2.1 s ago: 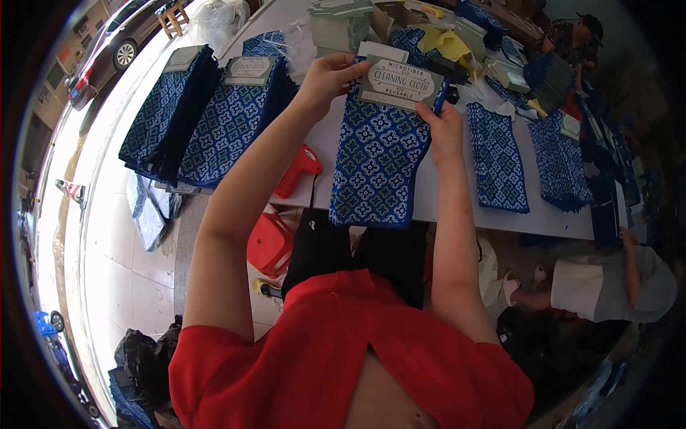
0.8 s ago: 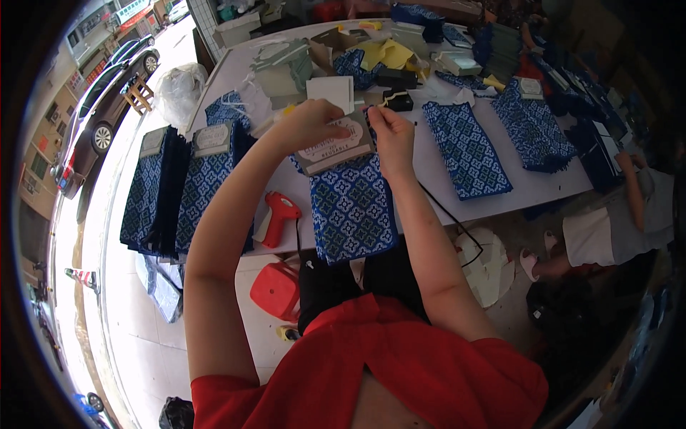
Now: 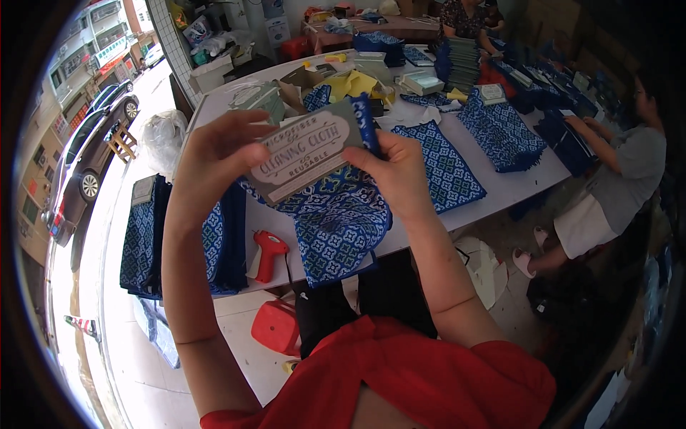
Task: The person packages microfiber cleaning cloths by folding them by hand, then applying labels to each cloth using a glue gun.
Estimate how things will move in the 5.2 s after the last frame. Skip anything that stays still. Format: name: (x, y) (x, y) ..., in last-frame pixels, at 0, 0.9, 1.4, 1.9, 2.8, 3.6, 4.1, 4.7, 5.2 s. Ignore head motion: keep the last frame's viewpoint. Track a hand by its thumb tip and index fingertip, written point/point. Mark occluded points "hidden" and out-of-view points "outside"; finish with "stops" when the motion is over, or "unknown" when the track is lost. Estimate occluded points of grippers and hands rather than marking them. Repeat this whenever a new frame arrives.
blue patterned cleaning cloth with card label: (330, 193) (330, 196) (325, 207) (323, 212) (335, 212) (297, 216) (293, 217) (291, 218) (279, 226)
red tagging gun: (268, 251) (268, 251) (268, 251) (268, 251) (230, 238) (311, 250) (313, 251) (313, 254) (298, 256)
left hand: (281, 157)/(273, 129) (290, 176)/(298, 168) (289, 181)/(286, 167) (288, 195)/(278, 179) (250, 257)/(237, 235) (338, 258)/(333, 250) (336, 259)/(331, 247) (336, 260)/(330, 250) (328, 265)/(327, 254)
right hand: (345, 151)/(344, 145) (362, 160)/(358, 154) (353, 167)/(351, 158) (353, 187)/(350, 179) (363, 189)/(366, 185) (334, 202)/(342, 204) (331, 200)/(339, 204) (328, 202)/(337, 207) (321, 221)/(325, 219)

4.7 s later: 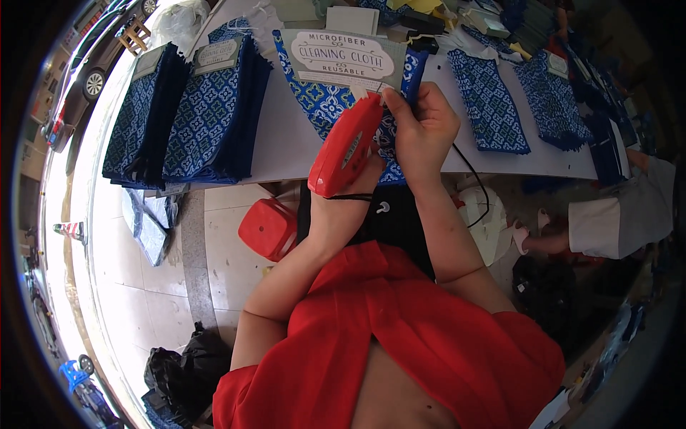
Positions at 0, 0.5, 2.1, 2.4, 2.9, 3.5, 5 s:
blue patterned cleaning cloth with card label: (334, 97) (315, 105) (368, 148) (359, 151) (382, 147) (373, 145) (286, 196)
red tagging gun: (347, 147) (327, 146) (250, 120) (274, 129) (311, 163) (314, 160) (324, 232)
left hand: (376, 160)/(371, 147) (368, 163)/(368, 150) (322, 113)/(292, 91) (330, 126)/(311, 107) (345, 173)/(336, 159) (341, 171)/(334, 157) (327, 194)/(312, 179)
right hand: (388, 89)/(395, 98) (371, 109)/(377, 108) (437, 68)/(461, 23) (369, 98)/(363, 73) (363, 87)/(371, 76) (359, 84)/(368, 75) (355, 191)/(344, 177)

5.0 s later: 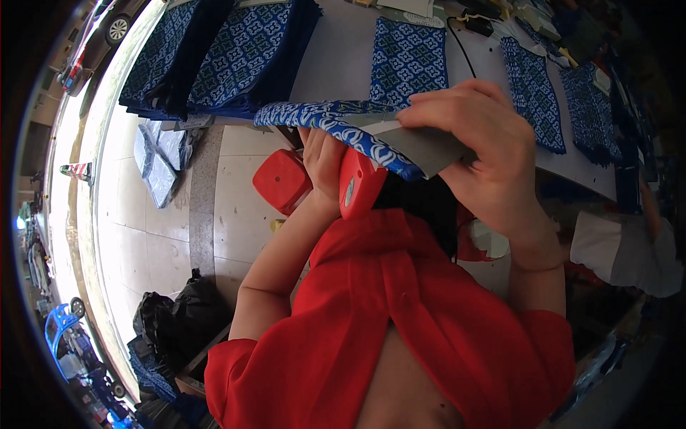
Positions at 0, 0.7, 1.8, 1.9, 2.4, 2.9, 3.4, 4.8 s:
blue patterned cleaning cloth with card label: (348, 123) (342, 134) (353, 17) (339, 18) (264, 50) (257, 48) (230, 57) (230, 57)
red tagging gun: (361, 182) (369, 192) (256, 132) (237, 129) (181, 115) (184, 116) (178, 115) (242, 194)
left hand: (372, 142)/(359, 124) (387, 164)/(374, 147) (293, 150)/(290, 119) (274, 143)/(275, 115) (205, 99)/(204, 97) (203, 100)/(203, 99) (200, 95)/(199, 93) (252, 166)/(238, 161)
right hand: (421, 136)/(417, 116) (433, 157)/(416, 138) unknown

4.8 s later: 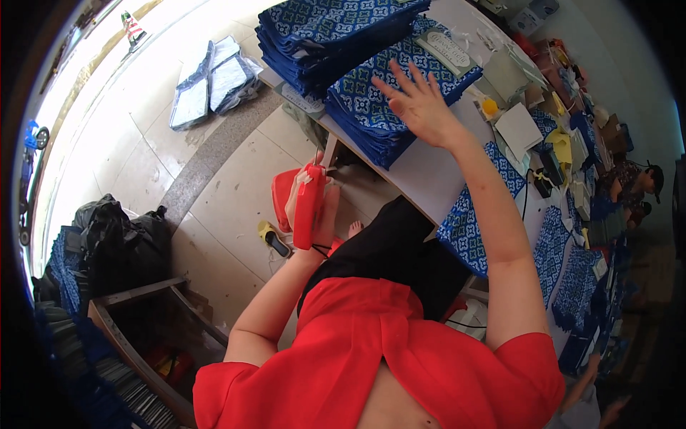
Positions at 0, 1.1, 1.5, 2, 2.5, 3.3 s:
red tagging gun: (308, 204) (261, 115) (278, 63) (283, 62) (231, 86) (272, 80)
left hand: (335, 187)/(326, 173) (294, 106)/(286, 97) (299, 63)/(291, 55) (310, 71)/(307, 55) (262, 67)/(259, 60) (299, 76)/(287, 60)
right hand: (389, 107)/(380, 81) (335, 47)/(331, 32) (336, 46)/(326, 34) (342, 41)/(332, 38) (349, 49)/(336, 50) (340, 58)/(319, 54)

